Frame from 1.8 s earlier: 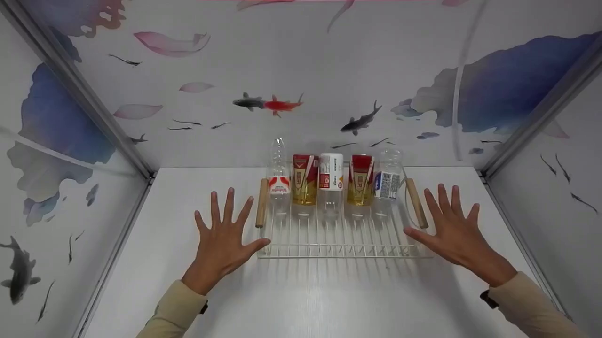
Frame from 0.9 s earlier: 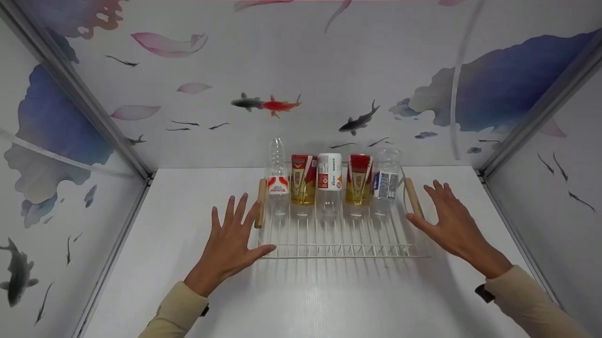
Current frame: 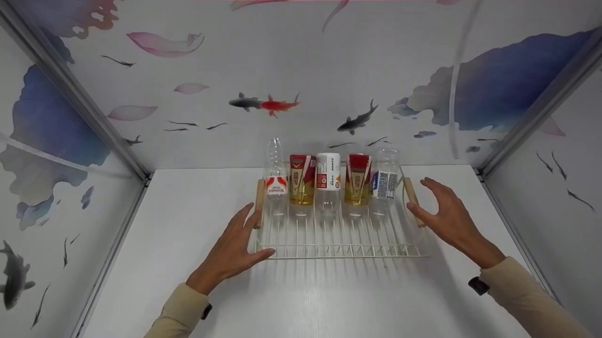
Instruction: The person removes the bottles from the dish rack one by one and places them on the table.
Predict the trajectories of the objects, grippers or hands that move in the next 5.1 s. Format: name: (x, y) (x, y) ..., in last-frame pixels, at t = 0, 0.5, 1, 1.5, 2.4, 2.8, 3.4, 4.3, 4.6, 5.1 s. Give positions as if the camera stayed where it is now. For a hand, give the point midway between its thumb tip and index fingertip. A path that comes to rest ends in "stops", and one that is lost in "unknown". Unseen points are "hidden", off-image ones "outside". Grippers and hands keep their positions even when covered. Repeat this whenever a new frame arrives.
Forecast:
right hand: (418, 194) (414, 190) (409, 185) (406, 182) (397, 175) (394, 175) (391, 177) (388, 178) (390, 174) (394, 171)

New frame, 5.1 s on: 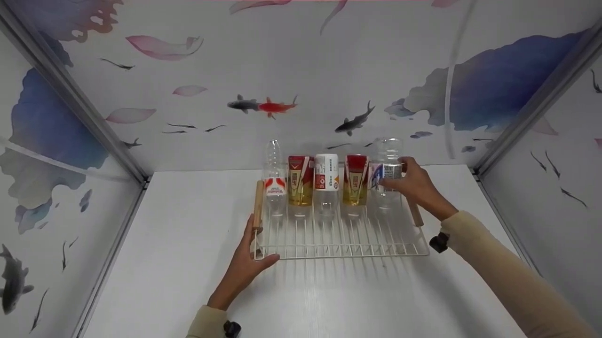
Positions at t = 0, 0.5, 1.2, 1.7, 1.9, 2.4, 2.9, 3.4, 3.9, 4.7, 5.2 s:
clear bottle with blue and white label: (387, 176) (388, 177) (387, 184) (387, 189) (387, 189) (386, 191) (383, 194) (377, 197) (370, 203) (362, 210) (359, 215)
right hand: (391, 171) (393, 172) (393, 180) (392, 183) (391, 184) (390, 187) (386, 190) (380, 196) (373, 204) (365, 212) (360, 217)

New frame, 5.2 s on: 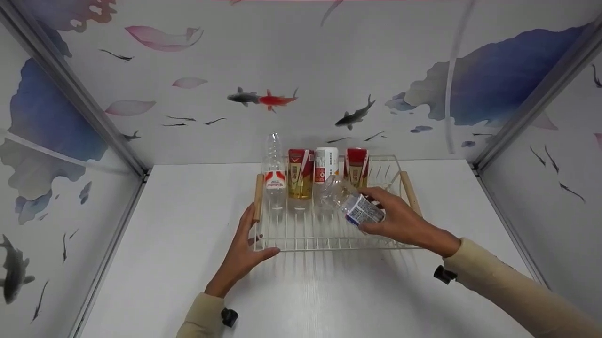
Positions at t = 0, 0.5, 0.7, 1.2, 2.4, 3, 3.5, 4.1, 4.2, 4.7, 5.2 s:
clear bottle with blue and white label: (358, 207) (353, 215) (354, 217) (354, 220) (353, 224) (352, 227) (351, 229) (348, 234) (347, 235) (346, 239) (345, 244)
left hand: (273, 225) (273, 226) (273, 225) (273, 226) (271, 229) (284, 231) (296, 233) (304, 233) (305, 233) (313, 236) (322, 243)
right hand: (360, 210) (356, 216) (356, 219) (355, 220) (355, 227) (354, 228) (353, 230) (350, 235) (349, 237) (348, 240) (348, 245)

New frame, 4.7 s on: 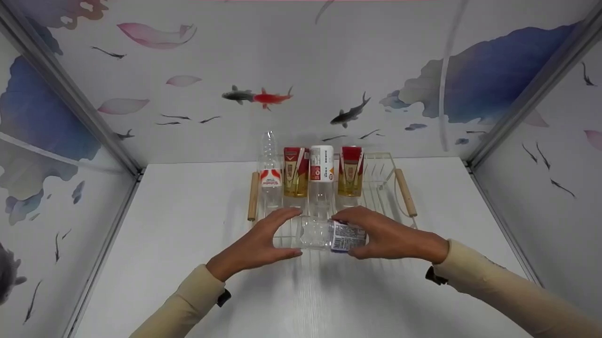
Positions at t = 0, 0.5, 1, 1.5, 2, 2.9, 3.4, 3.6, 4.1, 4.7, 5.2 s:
clear bottle with blue and white label: (341, 237) (340, 241) (339, 244) (340, 245) (338, 247) (337, 247) (336, 247) (335, 247) (332, 249) stops
left hand: (308, 233) (317, 241) (329, 247) (331, 249) (332, 249) (338, 249) (338, 250) (337, 250) (333, 252) stops

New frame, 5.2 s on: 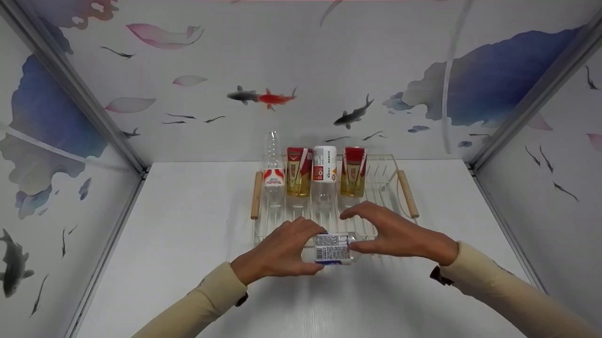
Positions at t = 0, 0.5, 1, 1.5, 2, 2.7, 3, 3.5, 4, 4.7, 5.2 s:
clear bottle with blue and white label: (330, 248) (324, 244) (312, 238) (302, 230) (290, 218) (267, 203) (254, 199) (240, 194) (234, 189) (231, 191) (231, 194)
left hand: (332, 252) (324, 248) (312, 243) (302, 235) (291, 225) (270, 211) (258, 208) (244, 204) (238, 201) stops
right hand: (348, 233) (356, 219) (359, 213) (361, 207) (364, 202) (368, 196) (368, 194) (369, 190) (371, 186) (370, 183) (372, 177)

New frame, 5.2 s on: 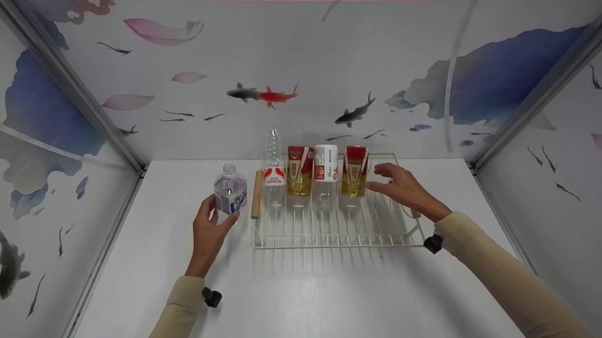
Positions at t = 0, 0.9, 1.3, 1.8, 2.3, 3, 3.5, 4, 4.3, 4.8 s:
bottle with red and gold label: (354, 175) (354, 175) (354, 175) (354, 174) (353, 175) (354, 174) (360, 170) (367, 169) (374, 169) (377, 173)
right hand: (374, 177) (366, 173) (364, 172) (362, 174) (360, 176) (359, 177) (365, 174) (372, 174) (379, 173) (383, 175)

